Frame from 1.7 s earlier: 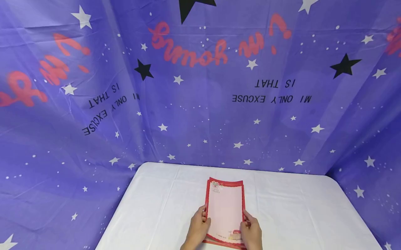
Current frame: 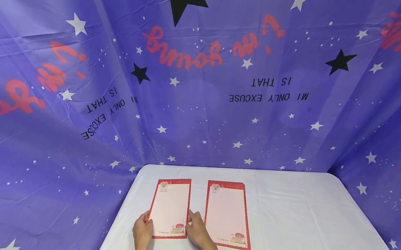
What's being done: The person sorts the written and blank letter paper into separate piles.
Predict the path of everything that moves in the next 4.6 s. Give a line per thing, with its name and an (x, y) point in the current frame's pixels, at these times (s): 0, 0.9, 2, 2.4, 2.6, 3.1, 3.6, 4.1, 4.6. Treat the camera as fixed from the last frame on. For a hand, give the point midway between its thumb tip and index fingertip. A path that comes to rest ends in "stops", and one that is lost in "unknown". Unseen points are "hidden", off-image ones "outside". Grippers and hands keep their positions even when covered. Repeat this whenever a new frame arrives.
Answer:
written red-bordered letter paper: (227, 213) (227, 213) (228, 210) (218, 204) (202, 200) (170, 206) stops
left hand: (148, 218) (197, 213) (211, 213) (199, 205) (181, 203) (147, 210) (146, 217) (147, 220) (150, 215)
right hand: (188, 219) (249, 220) (248, 216) (237, 208) (222, 206) (188, 210) (186, 213) (185, 214) (205, 212)

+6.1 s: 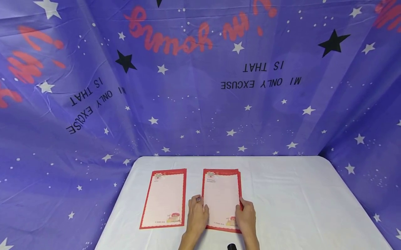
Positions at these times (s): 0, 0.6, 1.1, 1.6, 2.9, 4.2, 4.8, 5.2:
written red-bordered letter paper: (221, 199) (207, 192) (172, 194) (166, 200) (166, 198) (166, 198) (166, 198) hidden
written red-bordered letter paper: hidden hidden (222, 201) (222, 201) (222, 201) (224, 196) (188, 190) (165, 198)
left hand: (205, 202) (188, 195) (150, 198) (144, 208) (199, 204) (206, 201) (168, 197) (143, 205)
right hand: (241, 203) (225, 191) (189, 192) (183, 202) (244, 207) (243, 198) (208, 194) (184, 201)

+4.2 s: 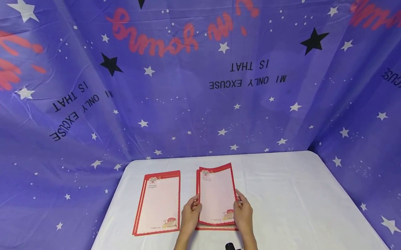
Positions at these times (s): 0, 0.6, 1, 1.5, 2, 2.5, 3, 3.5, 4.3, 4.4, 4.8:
written red-bordered letter paper: (217, 195) (181, 192) (158, 201) stops
blank red-bordered letter paper: hidden (217, 199) (217, 199) (217, 199) (217, 199) (217, 199) (217, 199) (216, 198) (226, 193) (235, 192) (263, 194)
left hand: (200, 201) (161, 199) (135, 210) (137, 213) (138, 214) (153, 206) (195, 206) (198, 207) (211, 201) (218, 202) (248, 209)
right hand: (236, 197) (201, 195) (178, 203) (175, 206) (176, 205) (216, 197) (235, 203) (234, 202) (249, 195) (257, 196) (290, 197)

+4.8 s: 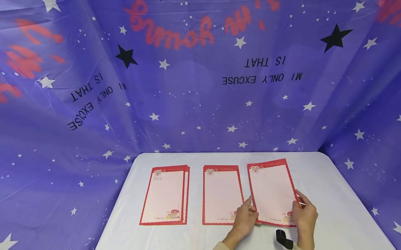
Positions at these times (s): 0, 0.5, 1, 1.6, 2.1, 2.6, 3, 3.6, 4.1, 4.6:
blank red-bordered letter paper: (273, 193) (285, 196) (281, 195) (281, 192) (281, 192) (281, 192) (281, 192) (281, 192) hidden hidden
blank red-bordered letter paper: (223, 194) (223, 194) (223, 194) (223, 194) (223, 194) (223, 192) (225, 188) (264, 189) (282, 193) (280, 194)
left hand: (256, 207) (269, 216) (268, 223) (232, 192) (206, 194) (207, 194) (210, 190) (248, 202) (265, 209) (263, 208)
right hand: (299, 198) (312, 202) (307, 203) (256, 198) (246, 203) (244, 201) (248, 196) (293, 198) (312, 204) (309, 206)

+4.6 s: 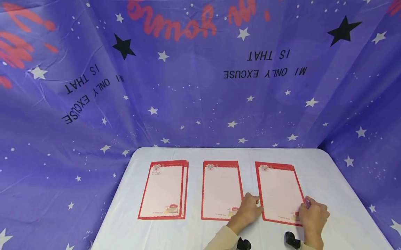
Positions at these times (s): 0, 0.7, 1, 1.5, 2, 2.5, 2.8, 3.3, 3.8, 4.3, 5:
blank red-bordered letter paper: (222, 190) (222, 190) (222, 190) (222, 189) (226, 186) (264, 189) (278, 195) (282, 194) stops
left hand: (261, 204) (204, 190) (203, 193) (205, 194) (209, 191) (244, 194) (264, 203) (267, 201) (260, 199) (217, 185) (201, 196)
right hand: (307, 202) (248, 202) (245, 200) (244, 198) (249, 197) (288, 201) (307, 206) (311, 209) (309, 208) (261, 191) (244, 196)

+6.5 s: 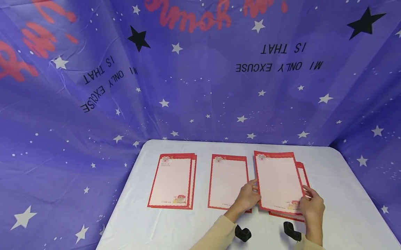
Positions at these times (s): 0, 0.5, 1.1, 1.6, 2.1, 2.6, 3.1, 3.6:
blank red-bordered letter paper: (279, 183) (291, 189) (290, 190) (290, 190) (290, 190) (290, 190) hidden hidden
blank red-bordered letter paper: (229, 183) (229, 183) (229, 183) (229, 183) (228, 185) (235, 183) (279, 187) (293, 190)
left hand: (259, 189) (275, 199) (259, 187) (216, 176) (210, 180) (218, 182) (258, 192) (275, 200)
right hand: (306, 193) (319, 199) (293, 190) (253, 187) (250, 187) (257, 184) (305, 192) (319, 196)

